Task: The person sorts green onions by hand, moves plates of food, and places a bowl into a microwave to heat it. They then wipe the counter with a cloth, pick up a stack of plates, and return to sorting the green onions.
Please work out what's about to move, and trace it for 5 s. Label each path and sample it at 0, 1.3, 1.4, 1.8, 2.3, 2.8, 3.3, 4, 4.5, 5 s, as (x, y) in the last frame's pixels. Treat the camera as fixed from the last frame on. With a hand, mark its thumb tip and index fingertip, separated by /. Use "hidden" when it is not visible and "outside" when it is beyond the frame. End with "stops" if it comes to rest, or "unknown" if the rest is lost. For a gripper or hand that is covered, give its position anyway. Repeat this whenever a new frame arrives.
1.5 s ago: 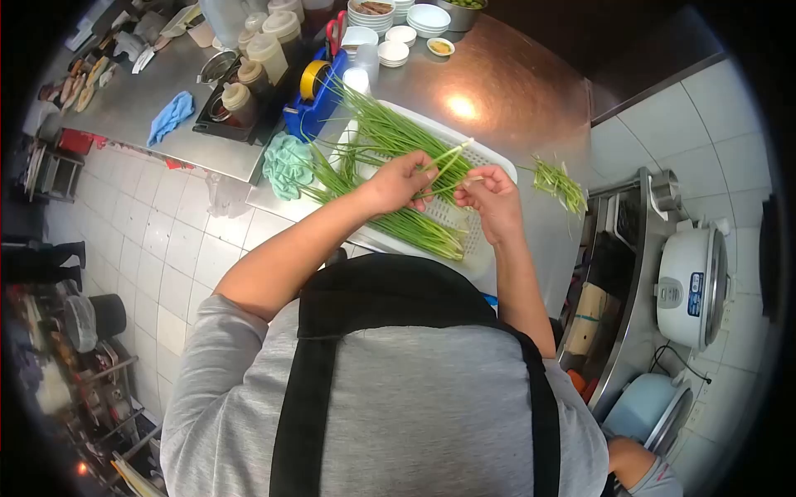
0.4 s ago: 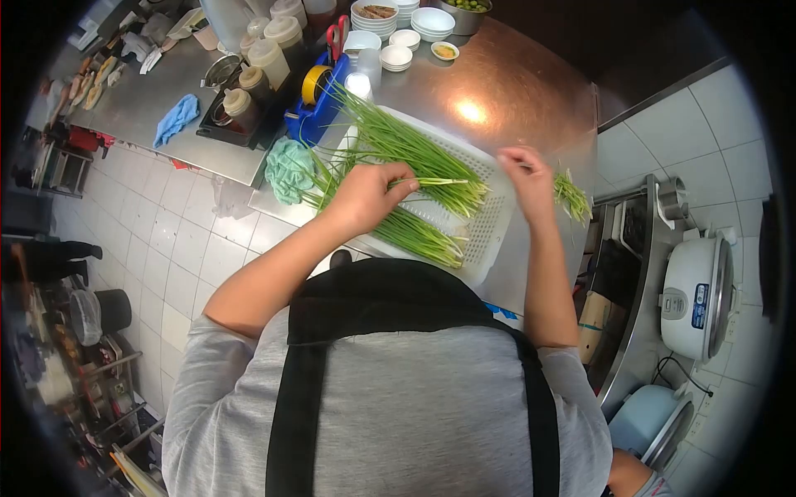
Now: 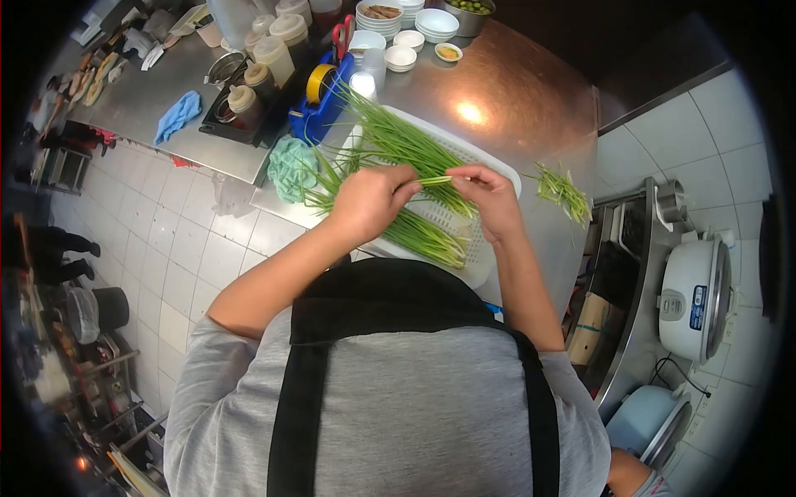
green onion stalk: (417, 183) (418, 175) (415, 178) (427, 159) hidden hidden hidden hidden hidden hidden
blue cloth: (178, 117) (178, 117) (178, 117) (178, 117) (178, 117) (178, 117) (178, 117) (172, 104) stops
left hand: (417, 188)/(410, 185) (409, 181)/(403, 183) (409, 185)/(406, 194) (421, 165)/(414, 167) (457, 178)/(473, 175) (449, 185)/(473, 171) (220, 259)/(215, 241) (112, 249)/(110, 243) (104, 185)/(98, 177) (100, 147)/(100, 141)
right hand: (454, 183)/(450, 176) (450, 175)/(449, 170) (450, 178)/(450, 171) (535, 160)/(538, 161) (556, 177)/(558, 180) (561, 146)/(562, 140) (168, 186)/(164, 182) (159, 104)/(163, 95) (128, 117)/(134, 109) (137, 92)/(141, 83)

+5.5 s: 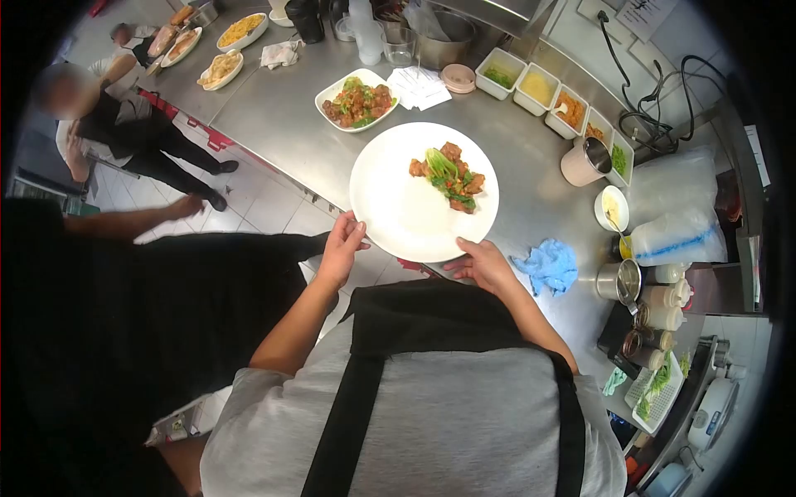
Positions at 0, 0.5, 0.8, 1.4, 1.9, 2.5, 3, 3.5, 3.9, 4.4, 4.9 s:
round white plate with rice and meat: (424, 191) (450, 194) (458, 197) (601, 363) (643, 448) (713, 406) (720, 339) (701, 321) (700, 311) (708, 324) (708, 324)
square white bowl of fried meat: (357, 101) (356, 101) (357, 108) (417, 211) (557, 339) (616, 340) (610, 374) (627, 380) (653, 393) (709, 338) (675, 339)
left hand: (361, 223)/(366, 214) (351, 123)/(343, 122) (346, 125)/(348, 119) (402, 243)/(396, 229) (521, 361)/(527, 340) (585, 366)/(587, 339) (585, 406)/(580, 387) (603, 418)/(594, 399) (632, 426)/(625, 402) (702, 340)/(704, 326) (669, 337)/(669, 327)
right hand: (462, 233)/(450, 242) (477, 248)/(458, 253) (477, 252)/(468, 240) (602, 417)/(592, 395) (620, 483)/(617, 464) (695, 433)/(695, 422) (709, 355)/(706, 346) (691, 325)/(690, 318) (691, 319)/(684, 317) (675, 383)/(677, 378) (687, 383)/(689, 379)

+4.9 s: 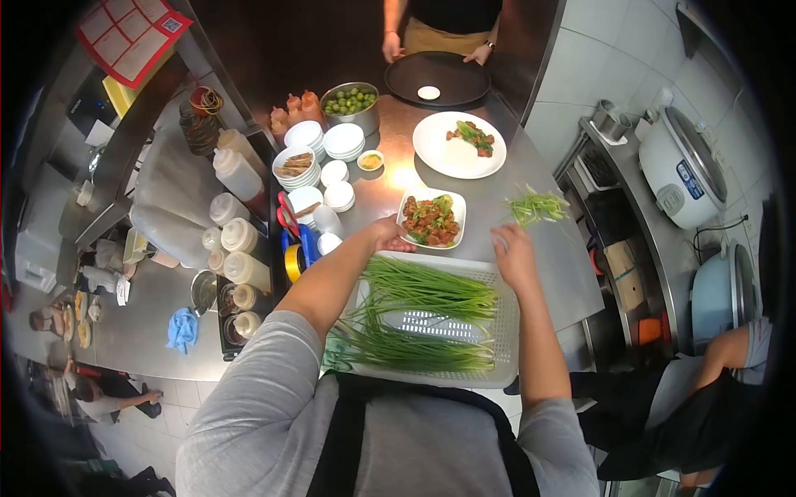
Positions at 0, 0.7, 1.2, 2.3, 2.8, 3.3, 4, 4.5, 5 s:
round white plate with rice and meat: (459, 144) (460, 145) (451, 84) stops
square white bowl of fried meat: (430, 219) (431, 219) (436, 211) (441, 211) (438, 209) (445, 205) (466, 191) (459, 195) (460, 196)
left hand: (407, 231)/(408, 219) (406, 232)/(406, 217) (416, 225)/(422, 222) (236, 390)/(237, 368) (204, 387)/(197, 383) (195, 360)/(184, 356) stops
right hand: (496, 240)/(496, 231) (446, 184)/(449, 182) (474, 221)/(471, 227) (502, 151)/(489, 122) (421, 231)/(418, 234) (410, 239)/(412, 236) (459, 223)/(468, 222) (459, 218)/(468, 224) (328, 313)/(332, 292)

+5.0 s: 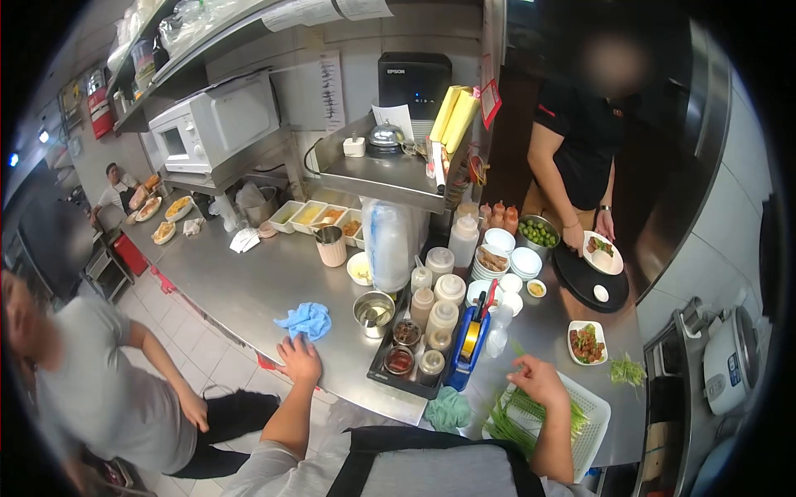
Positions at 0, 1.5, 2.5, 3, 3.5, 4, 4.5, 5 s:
small white sauce dish: hidden (518, 284) (534, 303) (531, 309) stops
squeeze bottle of amber sauce: (440, 324) (440, 324) (440, 324) (440, 324) (459, 308) (541, 303) (553, 324) (544, 323)
right hand: (510, 379)/(516, 366) (552, 361)/(555, 357) (544, 306)/(546, 308) (458, 332)/(439, 295) (464, 308)/(481, 277) (532, 287)/(552, 274) (536, 317)/(556, 303) (542, 333)/(552, 315)

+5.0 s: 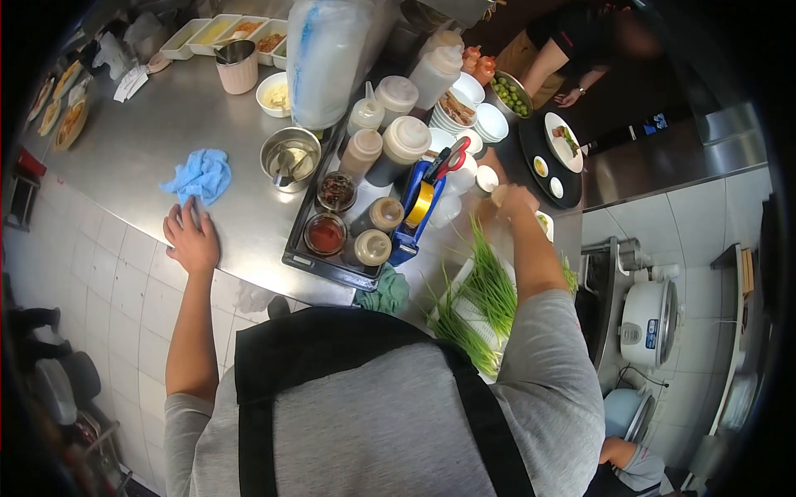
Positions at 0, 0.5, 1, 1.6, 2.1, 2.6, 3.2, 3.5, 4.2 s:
squeeze bottle of amber sauce: (500, 201) (528, 197) (527, 196) (526, 200) (515, 206) (530, 180) (399, 174) (391, 179) (385, 182)
right hand: (499, 214)/(513, 197) (512, 206)/(515, 185) (513, 202)/(516, 186) (511, 210)/(515, 191) (501, 214)/(515, 202) (534, 175)/(563, 158) (389, 180)/(426, 140) (386, 190)/(422, 146) (558, 249)/(554, 241)

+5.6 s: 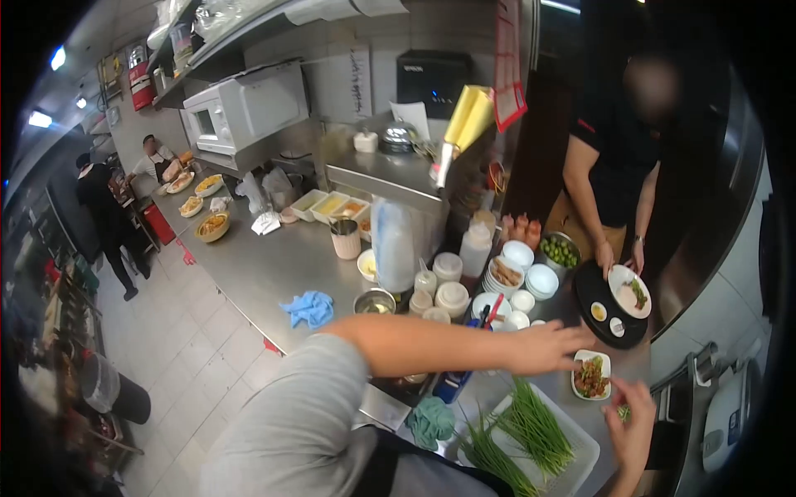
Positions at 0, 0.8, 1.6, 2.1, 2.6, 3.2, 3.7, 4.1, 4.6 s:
white paper order ticket: hidden outside (230, 286) (207, 250) (276, 227) (207, 199) hidden hidden hidden
white paper order ticket: hidden (333, 4) (333, 4) (333, 4) (333, 4) (255, 122) (247, 191) (259, 222) (259, 222)
left hand: (550, 366)/(582, 367) (196, 343)/(197, 340) (226, 294)/(220, 279) (201, 250)/(200, 241) (271, 224)/(269, 215) (230, 222)/(224, 199) (253, 198)/(249, 189) (217, 211)/(207, 202) (207, 245)/(206, 243)
right hand: (611, 411)/(616, 383) (383, 10)/(382, 4) (266, 147)/(259, 142) (296, 61)/(304, 48) (223, 95)/(229, 89) (251, 140)/(259, 133) (263, 275)/(267, 258) stops

